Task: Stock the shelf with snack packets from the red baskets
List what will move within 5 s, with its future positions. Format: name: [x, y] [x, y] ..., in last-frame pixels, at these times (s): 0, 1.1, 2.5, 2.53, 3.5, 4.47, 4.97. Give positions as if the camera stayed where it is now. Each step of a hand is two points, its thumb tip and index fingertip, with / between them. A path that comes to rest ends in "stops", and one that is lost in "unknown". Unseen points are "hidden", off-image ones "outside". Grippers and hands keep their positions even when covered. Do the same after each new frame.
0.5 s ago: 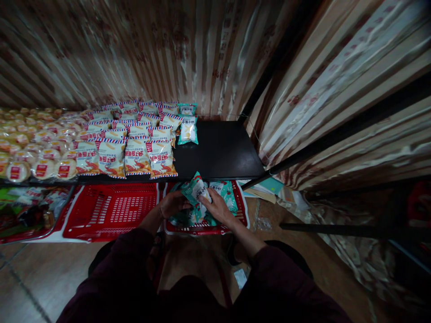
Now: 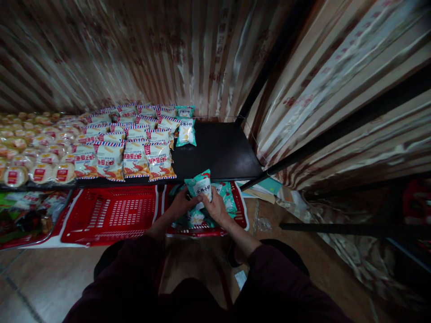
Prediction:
teal and white snack packet: [200, 188] [204, 185] [207, 183] [208, 182] [202, 178] [199, 178] [197, 179]
left hand: [201, 197]/[199, 191] [197, 185]/[191, 172] [199, 188]/[202, 178] [199, 188]/[202, 178] [197, 187]/[197, 173] [200, 187]/[201, 179] [198, 197]/[195, 185]
right hand: [201, 194]/[204, 193] [210, 184]/[208, 186] [212, 182]/[210, 179] [212, 183]/[211, 179] [219, 184]/[209, 175] [216, 187]/[209, 176] [209, 186]/[208, 175]

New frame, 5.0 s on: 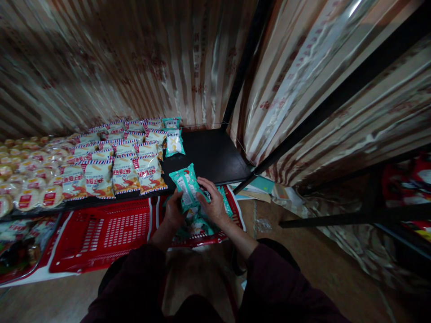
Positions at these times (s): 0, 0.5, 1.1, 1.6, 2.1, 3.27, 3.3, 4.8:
teal and white snack packet: [187, 187] [186, 186] [187, 182] [188, 179] [191, 179] [188, 170] [188, 169] [178, 151]
left hand: [190, 205]/[186, 194] [182, 191]/[184, 191] [185, 190]/[186, 185] [185, 184]/[187, 173] [188, 184]/[183, 170] [183, 184]/[180, 170] [183, 183]/[180, 170] [177, 172]/[180, 160]
right hand: [198, 193]/[196, 182] [198, 192]/[197, 186] [201, 189]/[199, 181] [203, 187]/[196, 178] [197, 198]/[199, 176] [199, 184]/[198, 175] [199, 183]/[198, 175] [187, 161]/[185, 159]

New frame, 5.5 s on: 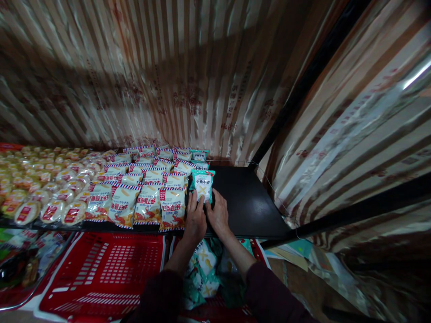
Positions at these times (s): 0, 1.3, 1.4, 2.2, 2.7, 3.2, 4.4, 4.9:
teal and white snack packet: [205, 257] [205, 257] [205, 257] [205, 257] [205, 257] [205, 257] [198, 252] [199, 253]
right hand: [209, 200]/[212, 190] [208, 183]/[208, 173] [205, 176]/[203, 169] [198, 171]/[196, 164] [208, 178]/[213, 170] [206, 181]/[212, 173] [207, 258]/[203, 241] [203, 252]/[203, 237]

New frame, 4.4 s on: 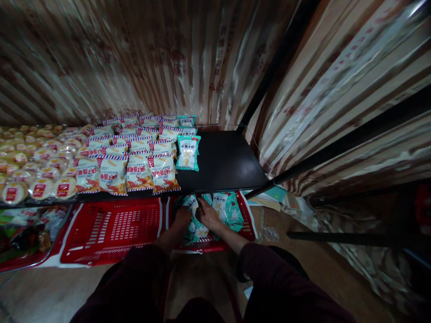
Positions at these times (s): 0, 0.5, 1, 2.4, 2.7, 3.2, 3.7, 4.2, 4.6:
teal and white snack packet: [193, 208] [193, 209] [197, 210] [215, 197] [216, 196] [213, 198] [213, 188] [199, 175] [202, 174]
right hand: [200, 211]/[197, 199] [196, 207]/[196, 196] [198, 206]/[200, 202] [222, 185]/[213, 188] [223, 177]/[219, 189] [220, 178]/[220, 193] [226, 170]/[219, 183] [212, 184]/[208, 176] [213, 185]/[211, 175]

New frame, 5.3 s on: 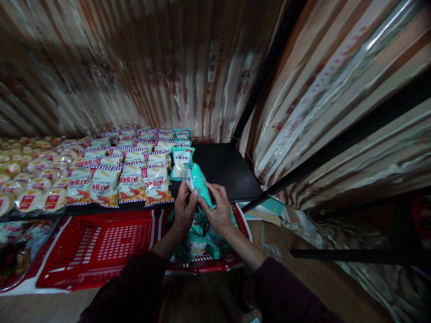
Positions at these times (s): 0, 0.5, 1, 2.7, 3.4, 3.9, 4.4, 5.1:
left hand: [196, 191]/[191, 178] [194, 188]/[192, 183] [188, 183]/[190, 180] [186, 184]/[188, 181] [191, 186]/[189, 180] [188, 185]/[186, 181] [187, 186]/[186, 184] [195, 193]/[193, 182]
right hand: [201, 198]/[204, 182] [199, 212]/[194, 193] [202, 199]/[208, 183] [204, 196]/[204, 189] [207, 196]/[206, 184] [204, 201]/[202, 186] [195, 211]/[203, 184] [203, 197]/[205, 185]

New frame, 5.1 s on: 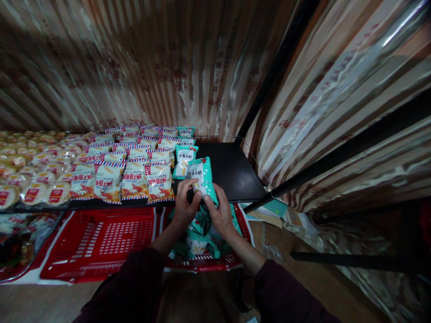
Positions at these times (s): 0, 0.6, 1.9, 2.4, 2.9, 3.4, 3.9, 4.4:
teal and white snack packet: [201, 180] [199, 176] [188, 173] stops
left hand: [199, 192]/[197, 181] [195, 192]/[197, 179] [184, 189]/[184, 174] [186, 190]/[186, 175] [186, 192]/[188, 177] [185, 193]/[187, 176] [190, 200]/[196, 186] [193, 218]/[201, 214]
right hand: [207, 197]/[208, 185] [202, 189]/[202, 181] [191, 185]/[195, 173] [191, 184]/[196, 172] [193, 186]/[197, 172] [192, 186]/[195, 173] [201, 187]/[201, 176] [203, 211]/[194, 207]

